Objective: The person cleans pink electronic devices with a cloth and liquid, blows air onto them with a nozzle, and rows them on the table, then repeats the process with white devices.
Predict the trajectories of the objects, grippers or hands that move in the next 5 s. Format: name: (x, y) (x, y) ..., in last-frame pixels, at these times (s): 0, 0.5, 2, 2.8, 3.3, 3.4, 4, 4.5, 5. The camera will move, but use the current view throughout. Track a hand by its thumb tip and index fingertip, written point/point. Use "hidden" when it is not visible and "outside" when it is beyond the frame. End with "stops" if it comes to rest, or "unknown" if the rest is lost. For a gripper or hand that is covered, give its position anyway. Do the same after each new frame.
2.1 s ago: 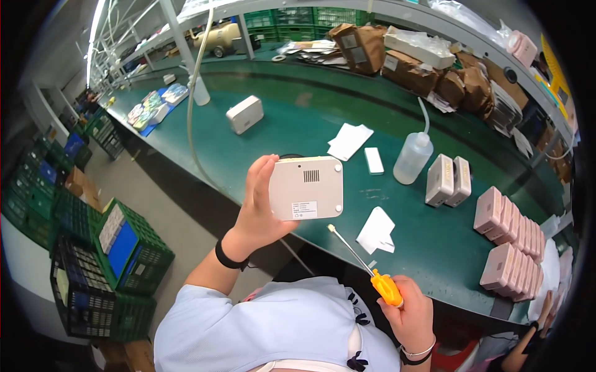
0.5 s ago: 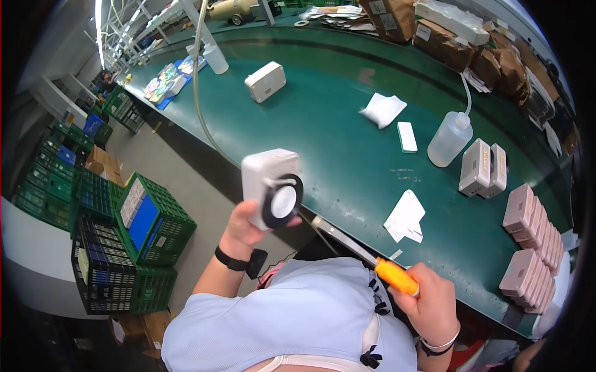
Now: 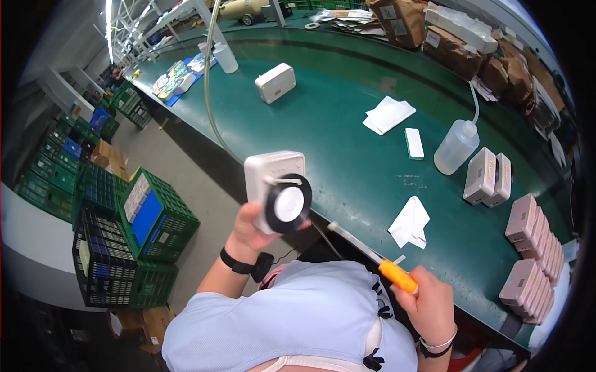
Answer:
white record-player-style device: (277, 192) (304, 186) (307, 194) (412, 231) (446, 250) (445, 255) (448, 256) (446, 256) (459, 248)
orange air blow gun: (397, 276) (401, 285) (410, 302) (447, 322) (457, 328) stops
left hand: (269, 212)/(290, 171) (297, 207)/(272, 164) (288, 203)/(322, 185) (394, 251)/(420, 232) (419, 272)/(460, 216) (417, 269)/(461, 216) (420, 264)/(473, 221) (428, 254)/(473, 219) (461, 162)/(458, 118)
right hand: (392, 300)/(408, 291) (399, 301)/(416, 294) (405, 317)/(416, 305) (442, 315)/(447, 312) (442, 303)/(471, 278) (434, 293)/(472, 268) (433, 285)/(461, 265) (445, 286)/(460, 267) (442, 276)/(465, 270)

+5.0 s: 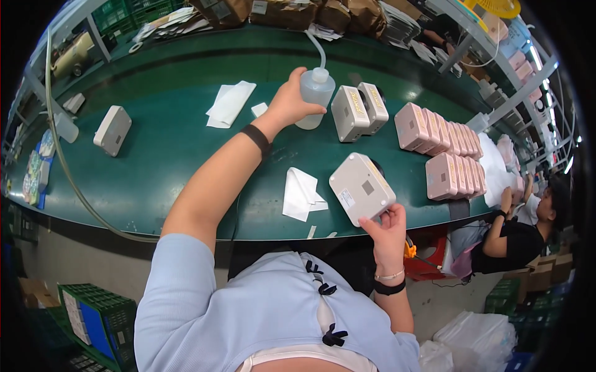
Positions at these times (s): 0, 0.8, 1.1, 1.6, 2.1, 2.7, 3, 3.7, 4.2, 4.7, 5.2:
white record-player-style device: (361, 189) (330, 119) (334, 113) (336, 102) (329, 107) stops
orange air blow gun: (410, 250) (410, 250) (410, 250) (410, 250) (410, 250) (424, 252) (407, 255) (236, 286) (234, 273) (238, 278) (240, 278)
translucent squeeze bottle: (315, 97) (273, 93) stops
white record-player-style device: (113, 130) (113, 130) (113, 130) (113, 130) (112, 128) (157, 144) (187, 273) (173, 296) (171, 281) (188, 298) (189, 311)
left hand: (322, 112)/(303, 71) (326, 154)/(313, 103) (336, 144)/(328, 99) (345, 132)/(336, 96) (123, 131)/(99, 134) (136, 157)/(140, 152) (159, 274)/(159, 264) (167, 301)/(155, 297) (175, 303)/(170, 292) (192, 316)/(197, 311) (180, 318)/(182, 310)
right hand: (362, 220)/(381, 202) (328, 150)/(355, 132) (349, 137)/(389, 113) (364, 111)/(379, 100) (362, 276)/(360, 265) (410, 238)/(408, 233) (399, 246)/(388, 230) (265, 285)/(277, 266) (261, 280)/(272, 258) stops

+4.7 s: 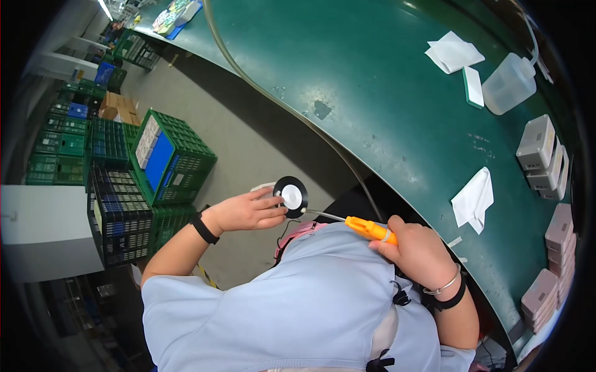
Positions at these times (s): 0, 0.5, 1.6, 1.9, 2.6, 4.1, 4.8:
orange air blow gun: (370, 230) (368, 230) (408, 271) (451, 296) (451, 321) (480, 324) (484, 323)
white record-player-style device: (282, 197) (269, 206) (290, 202) (369, 180) (520, 112) (511, 104) (529, 125)
left hand: (271, 215)/(281, 215) (254, 207)/(263, 200) (270, 214)/(271, 193) (329, 193)/(344, 148) (515, 132)/(511, 92) (501, 105)/(512, 116) (475, 42)/(483, 56)
right hand: (377, 240)/(402, 231) (375, 244)/(397, 234) (402, 286)/(425, 278) (438, 312)/(450, 294) (433, 332)/(447, 316) (471, 311)/(484, 307) (428, 287)/(432, 281)

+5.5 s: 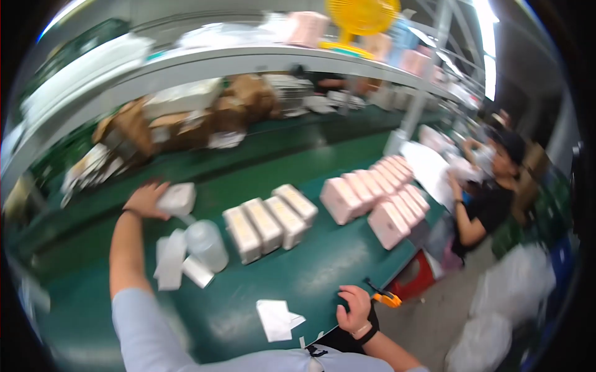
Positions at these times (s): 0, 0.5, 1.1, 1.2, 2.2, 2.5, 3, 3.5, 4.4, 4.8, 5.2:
white record-player-style device: (177, 198) (187, 195) (133, 258) (130, 265) (138, 324) stops
left hand: (164, 222)/(166, 184) (172, 218)/(176, 180) (122, 283)/(114, 235) (120, 293)/(110, 246) (327, 355)/(335, 347) (286, 364)/(284, 357) outside (115, 350)/(94, 347) (120, 355)/(97, 347) (114, 361)/(96, 355) (109, 351)/(94, 345)
right hand: (339, 304)/(341, 296) (336, 305)/(334, 301) (328, 304)/(330, 303) (328, 304)/(330, 302) (331, 313)/(332, 307) (335, 348)/(332, 344) (289, 355)/(299, 349) (268, 335)/(276, 330) (249, 355)/(250, 350) outside/(258, 358) (319, 365)/(313, 356)

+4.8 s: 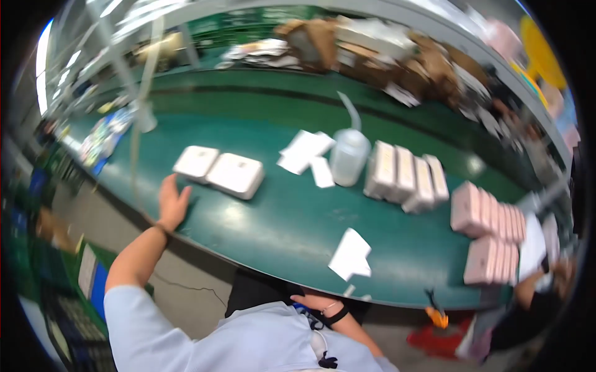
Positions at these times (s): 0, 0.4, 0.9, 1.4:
orange air blow gun: (437, 317) (437, 317) (435, 321) (437, 331)
right hand: (291, 296)/(297, 281) (333, 327)/(336, 316) (425, 316)/(427, 313) (430, 319)/(429, 313)

